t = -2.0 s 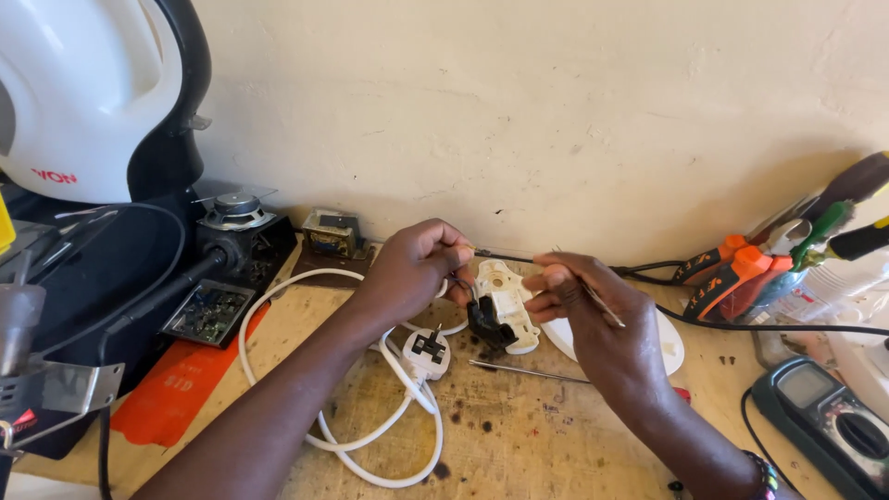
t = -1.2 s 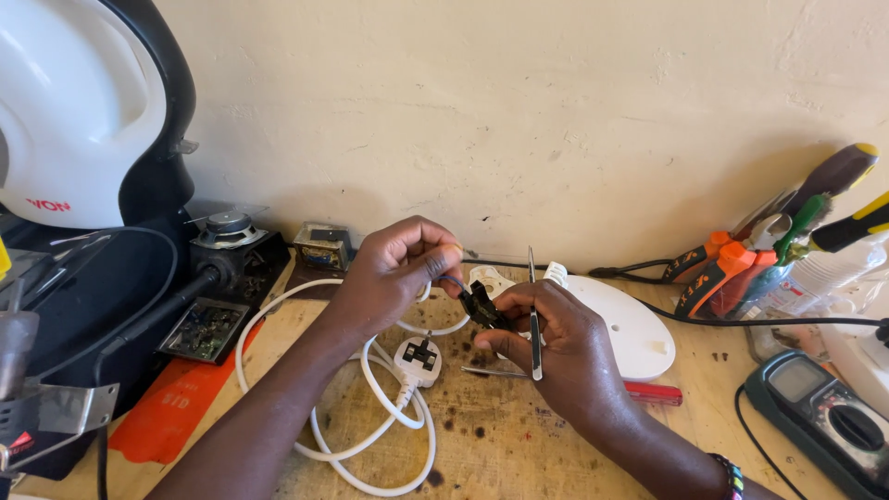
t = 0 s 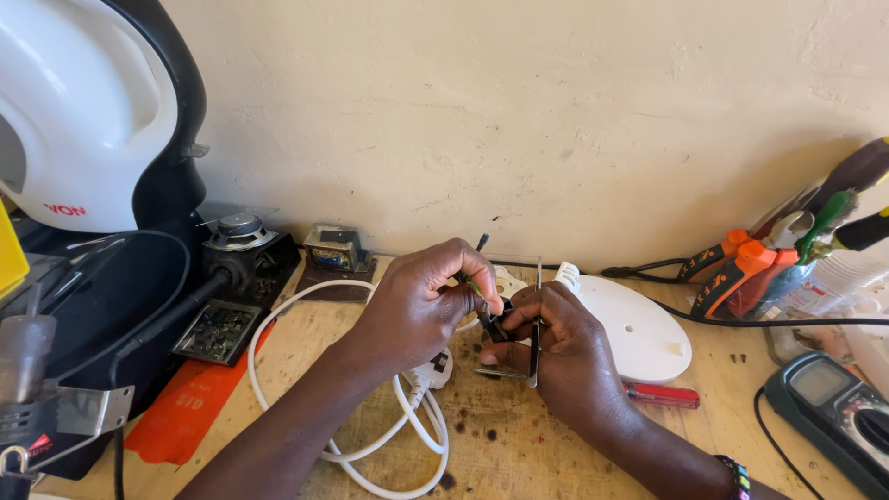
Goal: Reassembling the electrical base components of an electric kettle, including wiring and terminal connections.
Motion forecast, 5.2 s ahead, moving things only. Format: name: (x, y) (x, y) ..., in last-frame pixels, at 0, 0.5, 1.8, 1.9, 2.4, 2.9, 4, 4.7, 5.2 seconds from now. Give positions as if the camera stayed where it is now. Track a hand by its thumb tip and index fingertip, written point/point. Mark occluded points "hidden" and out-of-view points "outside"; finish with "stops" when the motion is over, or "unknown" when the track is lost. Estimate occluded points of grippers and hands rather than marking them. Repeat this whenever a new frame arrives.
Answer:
black kettle connector: (495, 322) (493, 326) (488, 320) (488, 321) (485, 325) (527, 280) (516, 256) (490, 237) (484, 230)
white power cord with plug: (411, 397) (411, 398) (418, 392) (418, 392) (419, 393) (435, 383) (433, 368) (422, 372) (423, 371)
metal tweezers: (536, 326) (534, 329) (533, 333) (533, 333) (529, 337) (589, 284) (562, 242) (629, 225) (586, 262)
left hand: (471, 293)/(488, 298) (467, 302)/(485, 302) (446, 285)/(464, 283) (443, 289)/(465, 284) (446, 291)/(467, 283) (484, 280)/(476, 278) (512, 289)/(528, 263) (492, 269)/(481, 256) (492, 266)/(485, 251)
right hand: (480, 353)/(508, 329) (478, 357)/(507, 329) (475, 361)/(505, 332) (474, 361)/(504, 333) (473, 365)/(499, 341) (533, 307)/(553, 285) (539, 220)/(549, 219) (567, 219)/(554, 239) (530, 255)/(537, 259)

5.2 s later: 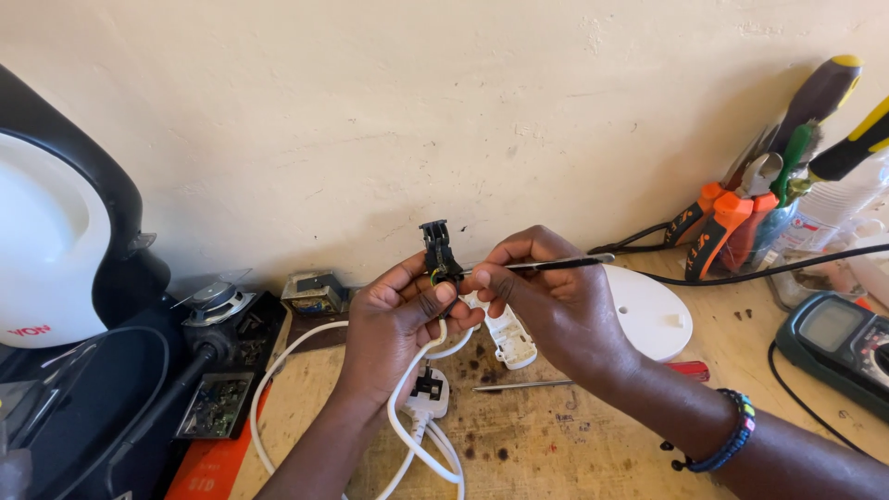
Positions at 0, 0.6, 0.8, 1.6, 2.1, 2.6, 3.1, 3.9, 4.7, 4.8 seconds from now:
black kettle connector: (439, 251) (441, 260) (449, 265) (434, 250) (435, 249) (436, 251) (452, 269) (426, 266) (440, 309) (428, 314)
metal tweezers: (542, 265) (535, 263) (537, 255) (536, 266) (532, 272) (530, 294) (540, 263) (539, 246) (632, 262) (615, 267)
left hand: (454, 286)/(447, 271) (458, 297)/(458, 257) (462, 303)/(464, 261) (444, 281)/(447, 273) (448, 285)/(451, 257) (453, 290)/(452, 255) (460, 302)/(454, 258) (428, 297)/(425, 247) (411, 316)/(416, 270) (401, 311)/(417, 270)
right hand: (483, 270)/(493, 272) (473, 269)/(469, 286) (476, 270)/(479, 283) (482, 270)/(482, 272) (473, 277)/(475, 277) (474, 281)/(473, 285) (484, 283)/(484, 285) (490, 268)/(488, 253) (670, 290)/(675, 289) (643, 288)/(645, 293)

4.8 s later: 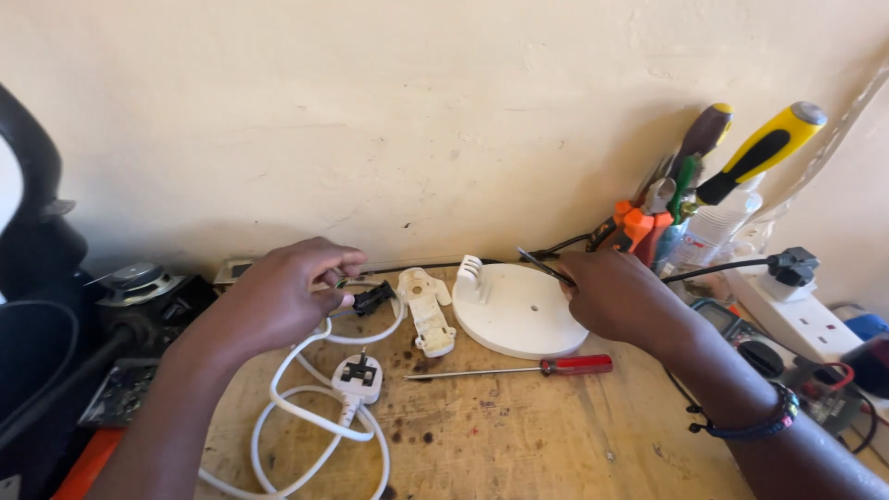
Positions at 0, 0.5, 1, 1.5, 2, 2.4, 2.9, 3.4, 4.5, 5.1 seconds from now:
black kettle connector: (371, 297) (357, 311) (357, 311) (357, 311) (357, 311) (357, 311) (357, 311) (357, 311) (373, 235) (379, 221)
white power cord with plug: (331, 397) (347, 397) (347, 397) (347, 397) (347, 397) (347, 397) (347, 397) (347, 397) (346, 397) (353, 384)
metal tweezers: (547, 268) (555, 288) (593, 292) (593, 292) (593, 292) (593, 292) (593, 292) (541, 279) (498, 213) (400, 233)
left hand: (345, 296)/(364, 258) (379, 254)/(383, 211) (349, 163)/(465, 193) (357, 169)/(370, 171) (427, 248)/(425, 286) (420, 246)/(422, 284) (403, 240)/(407, 276) (333, 288)/(347, 280) (364, 232)/(366, 217) (379, 228)/(372, 205)
right hand: (570, 289)/(573, 294) (584, 293)/(589, 307) (415, 312)/(406, 206) (507, 208)/(494, 210) (526, 214)/(493, 217) (527, 217)/(494, 218) (536, 217)/(505, 209) (580, 283)/(580, 289) (502, 226)/(495, 212) (401, 255)/(390, 272)

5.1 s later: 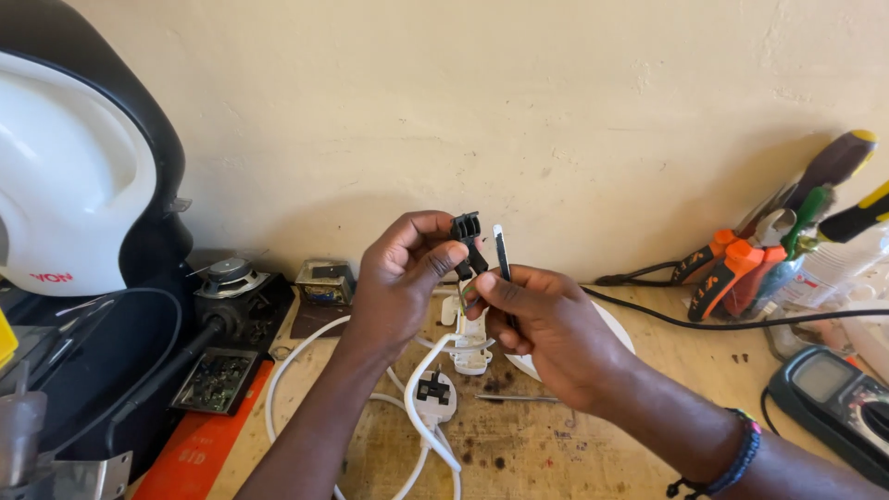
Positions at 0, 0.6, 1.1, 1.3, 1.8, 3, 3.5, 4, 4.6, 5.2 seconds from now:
black kettle connector: (469, 242) (446, 247) (440, 254) (443, 255) (442, 256) (432, 246) (435, 245) (439, 248) (443, 250) (451, 255)
white power cord with plug: (421, 400) (431, 401) (437, 398) (440, 398) (440, 400) (417, 401) stops
metal tweezers: (501, 260) (495, 262) (498, 271) (505, 278) (505, 280) (540, 250) (544, 257) (554, 260) (553, 275) (542, 299)
left hand: (462, 247)/(455, 222) (453, 252)/(447, 230) (445, 262)/(440, 249) (446, 260)/(445, 247) (445, 265)/(443, 244) (432, 247)/(436, 242) (434, 248)/(436, 238) (442, 249)/(443, 238) (444, 251)/(446, 241) (451, 257)/(454, 243)
right hand: (484, 276)/(469, 292) (457, 283)/(452, 288) (456, 295)/(452, 301) (455, 301)/(451, 303) (457, 306)/(447, 305) (491, 270)/(506, 258) (494, 272)/(501, 261) (494, 289)/(517, 270) (488, 284)/(517, 280) (478, 289)/(512, 299)

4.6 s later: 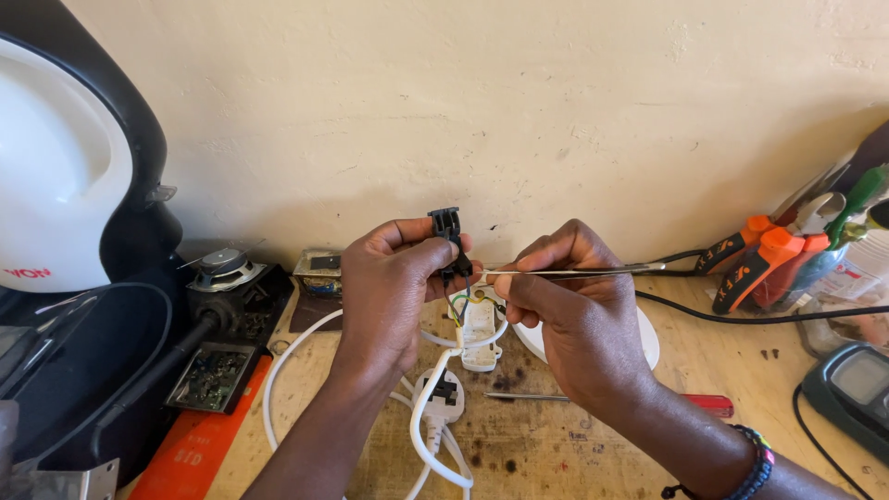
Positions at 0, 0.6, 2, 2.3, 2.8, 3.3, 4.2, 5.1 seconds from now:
black kettle connector: (450, 242) (458, 247) (473, 253) (453, 239) (457, 237) (448, 224) (453, 227) (435, 247)
white power cord with plug: (422, 403) (427, 403) (428, 407) (420, 406) (420, 405) (412, 406) (413, 405) (441, 420)
metal tweezers: (572, 271) (560, 298) (591, 277) (580, 273) (564, 278) (545, 300) (547, 308) (623, 285)
left hand: (451, 243)/(452, 231) (459, 249)/(461, 234) (469, 253)/(482, 235) (455, 241)/(456, 222) (458, 240)/(458, 220) (451, 226)/(451, 208) (454, 232)/(454, 211) (442, 250)/(441, 252)
right hand: (500, 280)/(531, 275) (489, 286)/(526, 297) (499, 295)/(540, 301) (508, 284)/(538, 288) (494, 275)/(520, 285) (473, 280)/(454, 291) (464, 291)/(459, 292) (536, 270)/(524, 275)

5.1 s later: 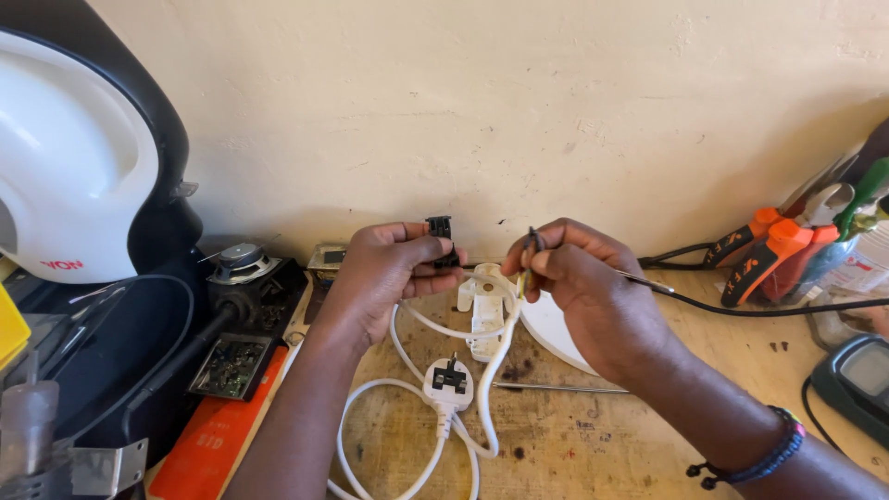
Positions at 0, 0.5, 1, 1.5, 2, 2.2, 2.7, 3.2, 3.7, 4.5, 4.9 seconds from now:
black kettle connector: (442, 240) (443, 237) (457, 250) (436, 291) hidden hidden hidden hidden hidden hidden hidden
white power cord with plug: (447, 406) (447, 407) (446, 406) (458, 397) (479, 404) (481, 404) (477, 408) (479, 408) (475, 408) stops
metal tweezers: (625, 275) (644, 275) (664, 243) (698, 245) (683, 254) (684, 262) (661, 281) (668, 281) (670, 287) (651, 293) (657, 285)
left hand: (449, 242)/(447, 245) (447, 238)/(452, 241) (467, 252)/(457, 247) (455, 302)/(443, 275) (561, 242)/(559, 222) (536, 241)/(530, 227) (560, 263)/(558, 241) (574, 272)/(574, 246) (553, 255)/(557, 260) (539, 264)/(513, 289) (553, 260)/(538, 275)
right hand: (540, 261)/(528, 266) (555, 256)/(546, 260) (570, 223)/(572, 228) (605, 219)/(600, 215) (600, 231)/(587, 220) (600, 227)/(579, 232) (567, 262)/(560, 258) (571, 266)/(559, 266) (562, 272)/(537, 284) (548, 287)/(531, 299) (553, 282)/(538, 291)

